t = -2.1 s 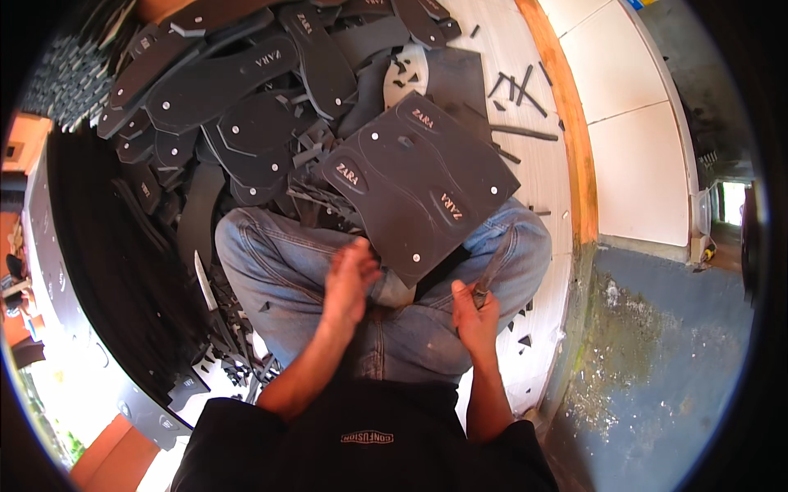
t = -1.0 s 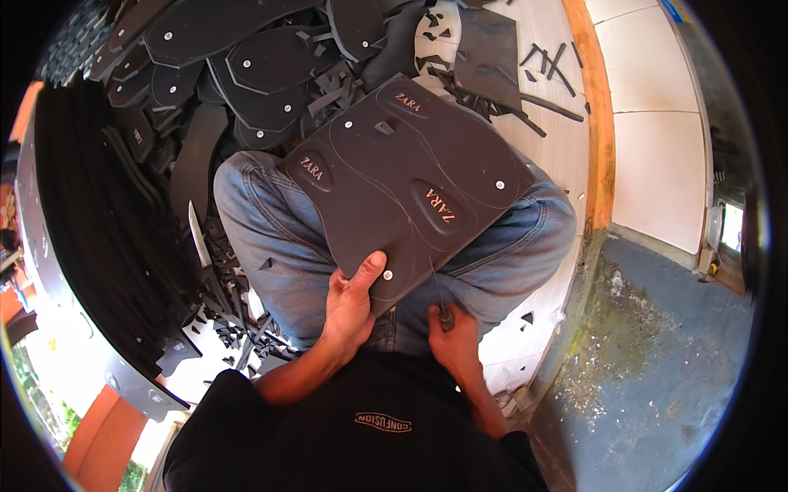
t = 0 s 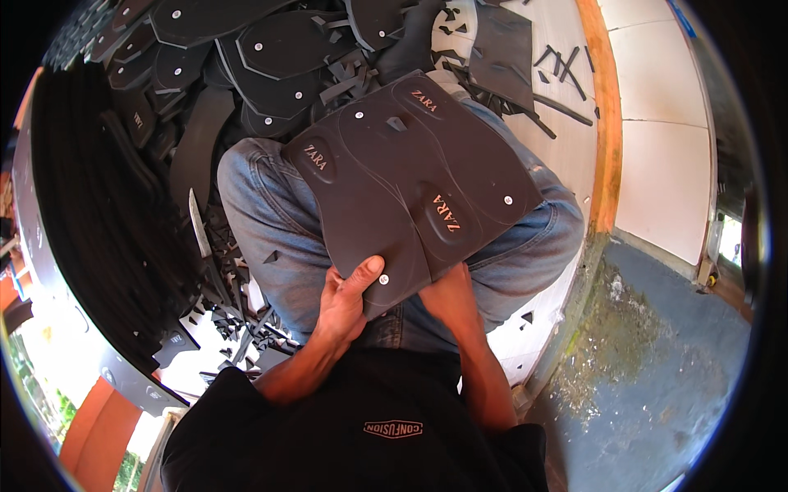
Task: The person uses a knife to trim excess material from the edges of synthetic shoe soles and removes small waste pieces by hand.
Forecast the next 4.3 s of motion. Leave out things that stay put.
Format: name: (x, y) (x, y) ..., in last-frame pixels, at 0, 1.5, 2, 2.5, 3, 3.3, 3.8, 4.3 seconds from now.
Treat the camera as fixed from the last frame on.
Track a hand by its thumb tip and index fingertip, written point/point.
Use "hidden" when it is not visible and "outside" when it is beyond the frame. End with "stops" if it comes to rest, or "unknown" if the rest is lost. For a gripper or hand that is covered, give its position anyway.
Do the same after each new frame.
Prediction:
knife with dark handle: (422, 252) hidden hidden (533, 183) (433, 269) (428, 270) (463, 171) (542, 204)
black ZARA shoe sole: (357, 224) (357, 226) (346, 249) (323, 235) (330, 290) (345, 297) (370, 296) (419, 154)
black ZARA shoe sole: (409, 172) (387, 186) (424, 156) stops
left hand: (378, 258)/(385, 251) (371, 267)/(379, 257) (346, 324)/(353, 290) (189, 264)/(226, 250) (321, 220)/(326, 215) (349, 223)/(353, 230) (384, 226)/(395, 233) (450, 191)/(462, 203)
right hand: (417, 268)/(424, 251) (394, 209)/(397, 193) (365, 165)/(371, 162) (452, 189)/(448, 192) (427, 278)/(444, 287) (418, 278)/(431, 282) (424, 217)/(429, 230) (498, 206)/(493, 231)

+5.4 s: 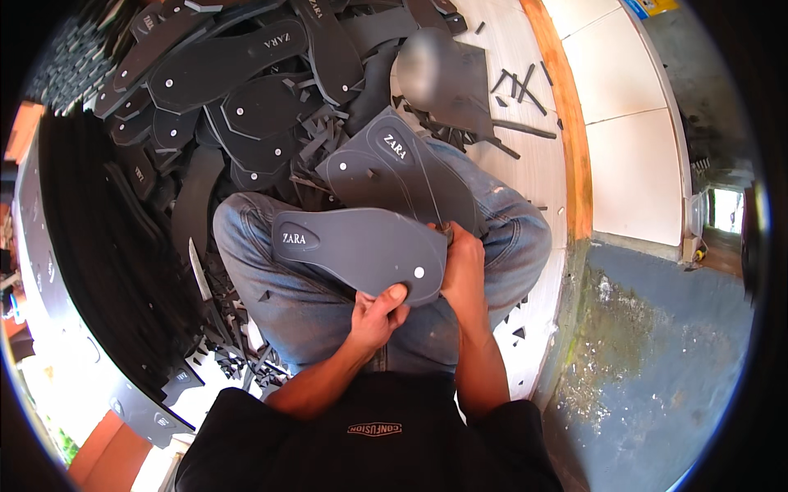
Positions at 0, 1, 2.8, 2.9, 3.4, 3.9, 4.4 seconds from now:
knife with dark handle: (440, 229) (451, 245) (435, 286) (435, 287) (425, 259) (476, 261) (480, 259)
black ZARA shoe sole: (363, 248) (351, 283) (337, 234) (337, 235) (323, 242) outside outside
black ZARA shoe sole: (369, 187) (369, 187) (369, 187) (369, 187) (369, 187) (369, 187) (381, 209)
left hand: (398, 282)/(397, 288) (362, 307)/(375, 293) (386, 263)/(383, 255) (385, 262)/(383, 254) (378, 290)/(374, 277) (277, 135)/(281, 131) (408, 243)/(403, 238)
right hand: (432, 239)/(442, 251) (416, 286)/(417, 292) (434, 298)/(445, 312) (434, 299)/(445, 313) (417, 271)/(427, 274) (457, 270)/(463, 288) (456, 271)/(464, 290)

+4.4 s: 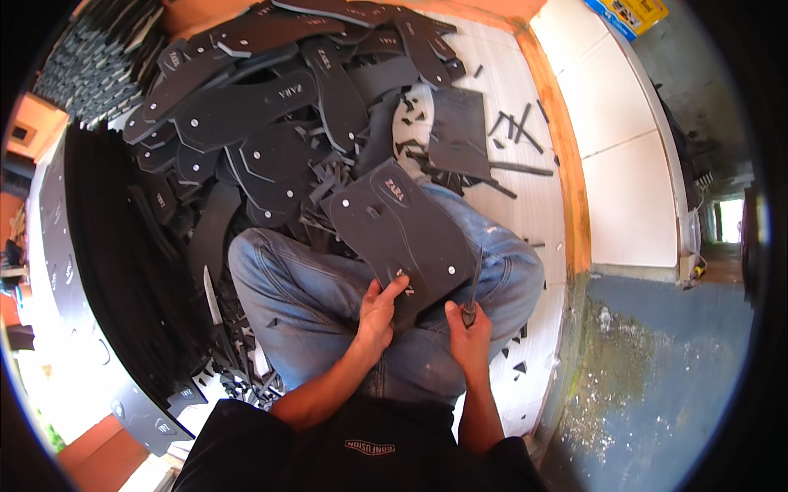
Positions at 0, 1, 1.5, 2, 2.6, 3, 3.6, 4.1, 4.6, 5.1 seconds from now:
knife with dark handle: (474, 293) (432, 350) (441, 361) (421, 351) (409, 325) (398, 312) hidden hidden hidden (309, 209)
black ZARA shoe sole: (377, 246) (338, 275) (346, 282) (328, 280) (329, 277) (330, 276) (334, 270) (330, 273) (325, 280) (308, 305)
black ZARA shoe sole: (425, 230) (394, 241) (397, 257) (383, 255) (378, 246) (377, 246) (379, 242) (374, 247) (365, 255) (353, 252)
left hand: (406, 278)/(403, 274) (366, 289)/(377, 289) (374, 306)/(381, 304) (358, 311)/(362, 309) (360, 307)/(367, 309) (361, 305)/(369, 309) (372, 295)/(377, 308) (364, 300)/(371, 315) (352, 308)/(362, 323) (314, 357)/(322, 357)
right hand: (451, 305)/(459, 322) (427, 365)/(442, 376) (434, 373)/(444, 381) (419, 361)/(428, 368) (414, 344)/(420, 346) (403, 330)/(404, 323) (376, 312)/(380, 292) (373, 282)/(379, 271) (363, 261)/(369, 254) (335, 259)/(344, 256)

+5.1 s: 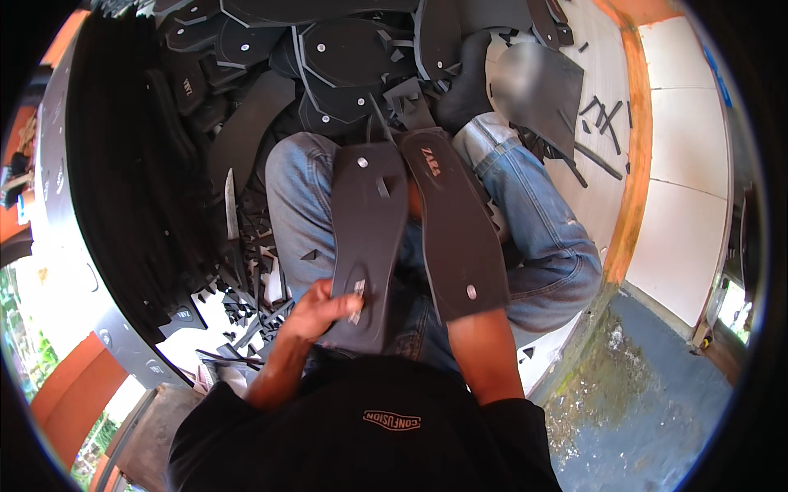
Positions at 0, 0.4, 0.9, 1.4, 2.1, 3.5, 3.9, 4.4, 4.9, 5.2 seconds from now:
knife with dark handle: (382, 123) (482, 210) (458, 290) (456, 228) (530, 281) (463, 280) (460, 280) (559, 261) (495, 302) (476, 273)
black ZARA shoe sole: (367, 244) (363, 276) (408, 323) (431, 336) (472, 217) (410, 328) (415, 337) (442, 122) (467, 239) (441, 247)
left hand: (357, 307)/(362, 305) (350, 352)/(357, 320) (405, 233)/(409, 241) (440, 267)/(438, 269) (476, 240)/(482, 253) (422, 229)/(423, 231) (438, 248)/(438, 247) (342, 170)/(348, 167) (480, 269)/(478, 253) (454, 292)/(457, 275)
right hand: (399, 189)/(407, 188) (413, 227)/(416, 253) (454, 298)/(471, 316) (439, 228)/(448, 236) (511, 281)/(512, 300) (455, 293)/(466, 309) (453, 287)/(466, 303) (523, 265)/(522, 284) (487, 315)/(491, 328) (477, 287)/(483, 294)

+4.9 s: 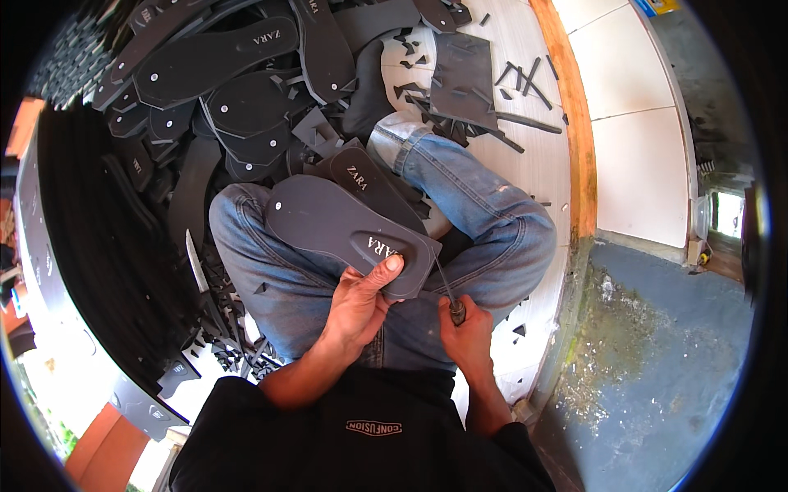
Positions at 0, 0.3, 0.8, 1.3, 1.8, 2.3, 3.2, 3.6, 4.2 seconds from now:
knife with dark handle: (447, 289) (414, 266) (456, 244) (462, 213) (529, 155) (462, 249) (436, 236) (430, 210) (437, 238)
black ZARA shoe sole: (348, 234) (333, 248) outside outside outside outside hidden hidden hidden
black ZARA shoe sole: (376, 194) (376, 194) (376, 194) (390, 227) (355, 267) (342, 208) (340, 224) (340, 240) (338, 248)
left hand: (396, 260)/(397, 246) (386, 288)/(388, 272) (314, 71)/(293, 62) (353, 177)/(342, 162) (356, 152)/(370, 147) (389, 202)/(401, 224) (388, 226)/(396, 236) (390, 254)/(395, 262) (392, 269)/(397, 269)
right hand: (442, 304)/(452, 316) (419, 279)/(430, 285) (436, 264)/(445, 283) (437, 232)/(439, 240) (462, 171)/(455, 186) (441, 256)/(453, 277) (427, 252)/(436, 263) (418, 227)/(425, 230) (431, 245)/(446, 261)

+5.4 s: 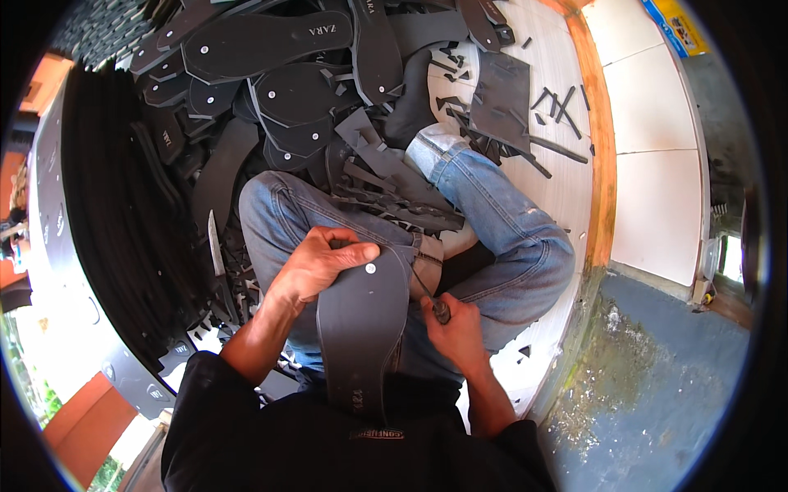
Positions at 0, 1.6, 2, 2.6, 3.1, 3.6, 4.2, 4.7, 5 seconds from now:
knife with dark handle: (428, 295) (479, 211) (437, 310) (440, 289) (433, 244) (477, 286) (438, 284) (460, 254) (458, 248)
black ZARA shoe sole: (362, 330) (369, 235) (370, 275) (385, 324) (388, 326) (382, 204) (361, 235) outside outside
left hand: (380, 248)/(369, 254) (403, 287)/(404, 291) (305, 186)/(320, 194) (374, 239)/(377, 250) (379, 243)/(380, 251) (432, 257)/(429, 254) (403, 286)/(401, 285) (280, 70)/(287, 57) (69, 254)/(68, 240)
right hand: (423, 305)/(436, 310) (437, 238)/(437, 253) (410, 345)/(420, 350) (426, 294)/(446, 309) (426, 255)/(435, 256) (467, 294)/(474, 312) (438, 292)/(444, 295) (447, 273)/(454, 288) (444, 271)/(453, 281)

